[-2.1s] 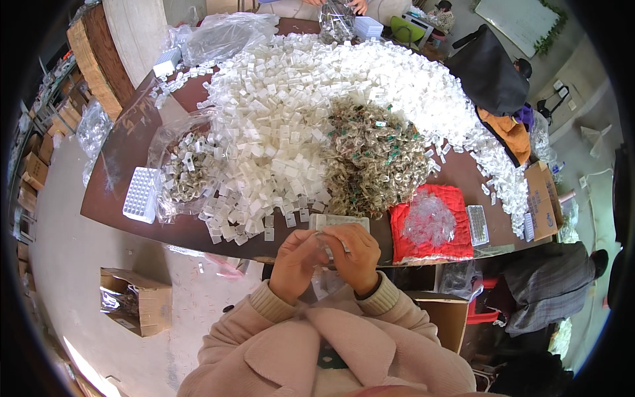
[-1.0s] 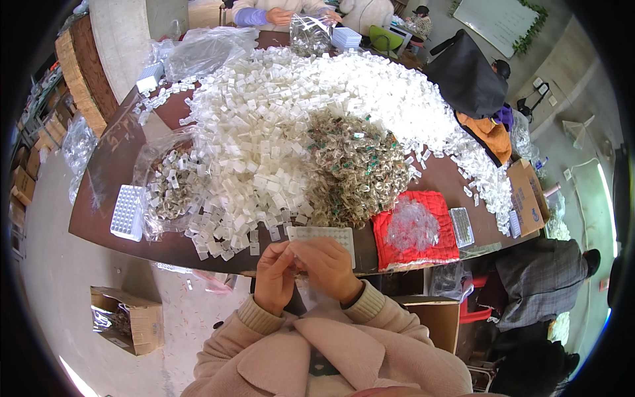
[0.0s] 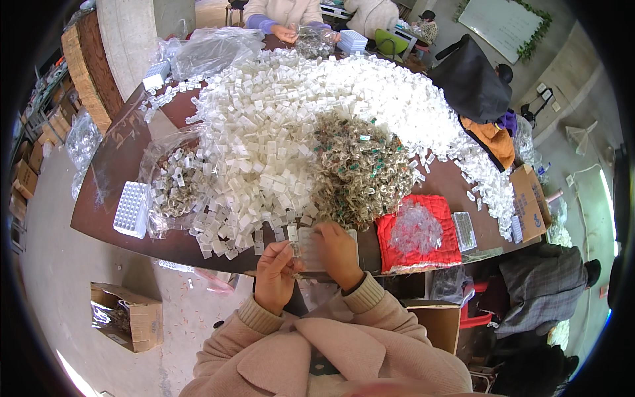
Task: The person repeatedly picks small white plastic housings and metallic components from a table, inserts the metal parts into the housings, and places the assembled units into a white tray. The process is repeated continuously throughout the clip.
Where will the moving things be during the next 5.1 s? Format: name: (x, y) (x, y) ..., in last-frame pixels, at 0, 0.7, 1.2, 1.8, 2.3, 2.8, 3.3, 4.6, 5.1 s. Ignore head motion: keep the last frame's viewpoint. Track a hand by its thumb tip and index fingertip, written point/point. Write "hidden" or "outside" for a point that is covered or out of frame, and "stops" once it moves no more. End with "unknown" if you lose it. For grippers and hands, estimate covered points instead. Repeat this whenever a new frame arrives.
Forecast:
white plastic housing with LED string: (294, 240) (303, 239) (299, 246) (309, 257) (308, 255) (310, 255) (314, 261) (323, 271) (341, 260)
left hand: (284, 249)/(286, 244) (300, 250)/(299, 245) (291, 250)/(294, 245) (294, 257)/(303, 255) (293, 254)/(305, 246) (306, 257)/(308, 258) (313, 263)/(318, 264) (319, 270)/(321, 265) (327, 258)/(332, 250)
right hand: (315, 235)/(315, 229) (314, 243)/(311, 240) (308, 261)/(303, 247) (315, 251)/(317, 243) (315, 263)/(316, 255) (316, 264)/(319, 259) (326, 286)/(328, 271) (410, 248)/(410, 246) (357, 253)/(354, 250)

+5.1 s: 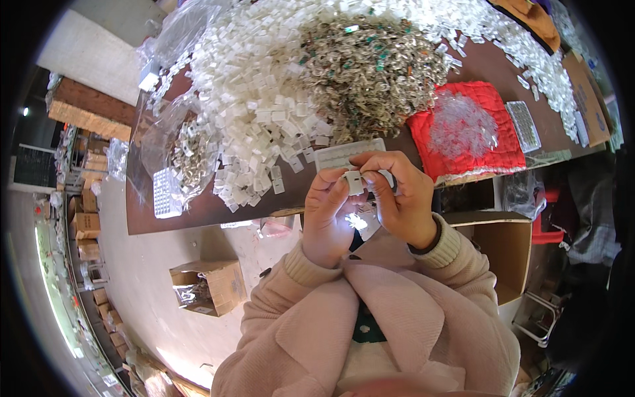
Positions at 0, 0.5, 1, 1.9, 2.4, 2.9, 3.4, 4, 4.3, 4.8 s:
white plastic housing with LED string: (354, 183) (348, 182) (316, 183) hidden hidden hidden hidden hidden hidden hidden
white hinged plastic housing: hidden hidden hidden hidden hidden hidden hidden hidden (273, 171) (323, 183)
coiled LED wire with circuit board: hidden hidden hidden (341, 111) (309, 162) (308, 184) (314, 197) (341, 188) (342, 180) (332, 191)
left hand: (338, 183)/(344, 172) (338, 180)/(336, 173) (303, 181)/(310, 169) (299, 179)/(305, 172) (305, 173)/(297, 159) (301, 190)/(308, 183) (305, 193)/(309, 187) (262, 164)/(252, 155) (277, 182)/(264, 169) (322, 185)/(317, 174)
right hand: (372, 171)/(367, 167) (359, 176)/(355, 171) (351, 160)/(345, 152) (327, 108)/(329, 102) (320, 161)/(314, 151) (317, 196)/(307, 170) (326, 197)/(312, 193) (343, 187)/(337, 180) (344, 179)/(340, 168) (336, 179)/(332, 170)

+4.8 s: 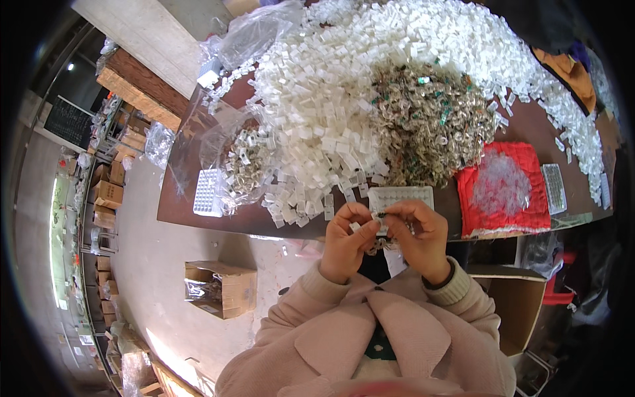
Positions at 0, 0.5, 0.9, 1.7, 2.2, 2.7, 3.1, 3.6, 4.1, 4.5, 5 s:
white hinged plastic housing: (374, 219) (363, 217) (360, 222) (358, 217) (356, 213) (338, 218) (344, 220) (357, 224) (367, 232) (378, 228) (397, 226)
coiled LED wire with circuit board: (384, 228) (390, 228) (374, 233) (388, 236) (381, 240) (358, 246) (361, 250) (372, 256) (379, 263) (384, 260) (396, 256)
empty white battery tray: (401, 205) (401, 205) (401, 205) (401, 205) (401, 205) (401, 211) (407, 206) (494, 303) hidden hidden hidden
left hand: (373, 220)/(370, 209) (371, 232)/(361, 217) (367, 238)/(355, 226) (359, 233)/(345, 224) (354, 229)/(348, 222) (335, 230)/(331, 222) (338, 230)/(338, 224) (351, 235)/(350, 227) (358, 243)/(359, 235) (369, 238)/(371, 230) (388, 241)/(389, 231)
right hand: (389, 218)/(388, 210) (390, 226)/(388, 219) (382, 238)/(379, 228) (381, 234)/(390, 226) (372, 237)/(376, 222) (410, 238)/(409, 229) (430, 229)/(431, 226) (501, 302)/(503, 301) (430, 231)/(429, 221) (428, 229)/(427, 220) (406, 239)/(405, 231)

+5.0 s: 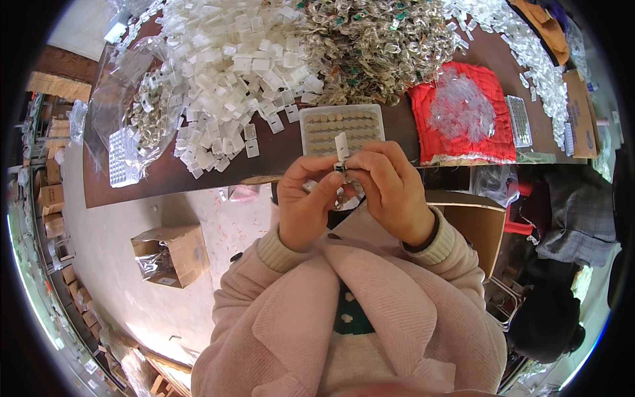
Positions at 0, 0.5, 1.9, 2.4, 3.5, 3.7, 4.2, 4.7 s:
white hinged plastic housing: (341, 155) (342, 159) (332, 151) (326, 145) (320, 169) (323, 166) (353, 172) (366, 174)
coiled LED wire with circuit board: (345, 194) (344, 202) (337, 188) (334, 181) (325, 202) (328, 205) (349, 204) (366, 205)
left hand: (332, 176)/(332, 162) (330, 176)/(331, 166) (328, 164)/(329, 156) (321, 159)/(324, 151) (303, 167)/(313, 158) (303, 165)/(319, 150) (333, 167)/(350, 159) (356, 169)/(363, 164)
right hand: (355, 172)/(354, 161) (349, 175)/(351, 159) (346, 158)/(343, 152) (340, 177)/(332, 160) (331, 183)/(328, 166) (335, 179)/(332, 169) (366, 186)/(367, 175) (432, 159)/(438, 149)

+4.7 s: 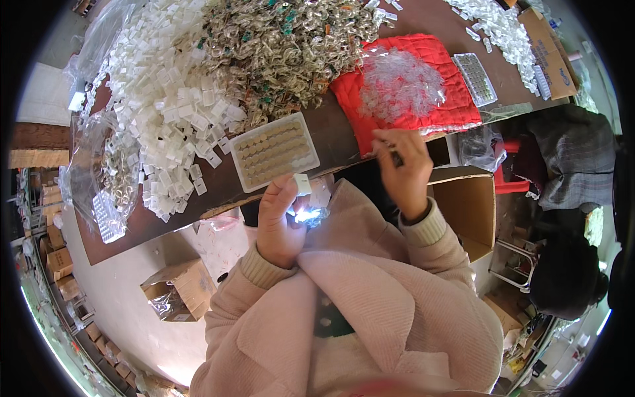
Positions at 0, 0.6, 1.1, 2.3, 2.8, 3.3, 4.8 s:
white hinged plastic housing: (302, 185) (303, 188) (284, 197) hidden hidden hidden hidden
coiled LED wire with circuit board: (309, 214) (302, 219) (281, 225) hidden hidden hidden hidden
coiled LED wire with circuit board: hidden hidden hidden (276, 68) (225, 184) (233, 193) (234, 191)
left hand: (290, 183)/(298, 176) (287, 187)/(293, 174) (279, 200)/(276, 187) (227, 181)/(237, 179) (218, 190)/(224, 180) (225, 192)/(231, 186) (224, 207)/(216, 204)
right hand: (373, 149)/(375, 137) (325, 183)/(313, 173) (302, 192)/(293, 181) (269, 84)/(271, 77) (230, 190)/(214, 177) (243, 191)/(229, 183) (241, 193)/(230, 186)

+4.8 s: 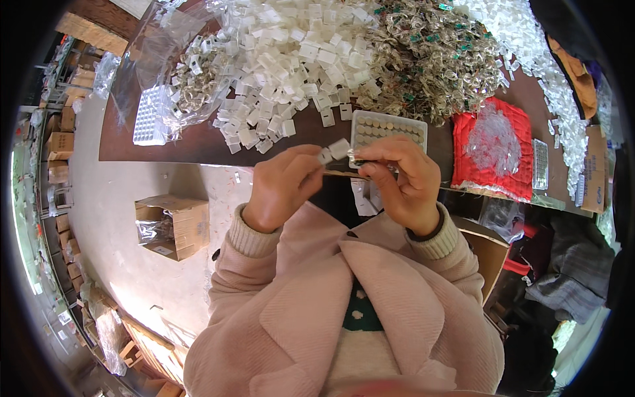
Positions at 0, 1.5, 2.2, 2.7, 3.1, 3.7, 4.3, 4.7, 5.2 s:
coiled LED wire with circuit board: (361, 162) (350, 173) (360, 184) (334, 192) (340, 200) (351, 195) (347, 196) (338, 196) (347, 198)
white hinged plastic housing: (334, 152) (330, 157) (338, 151) (316, 157) (332, 166) (352, 160) (342, 157) (333, 159) (346, 156)
left hand: (317, 169)/(315, 163) (341, 178)/(322, 163) (335, 171)/(325, 161) (308, 172)/(303, 164) (322, 180)/(317, 173) (344, 177)/(341, 165) (333, 174)/(330, 164) (323, 171)/(320, 164) (335, 171)/(334, 163)
right hand: (364, 166)/(363, 155) (363, 185)/(358, 170) (359, 180)/(372, 167) (413, 164)/(413, 153) (380, 168)/(373, 154) (374, 182)/(366, 166) (368, 179)/(358, 162) (370, 165)/(362, 153) (367, 164)/(368, 158)

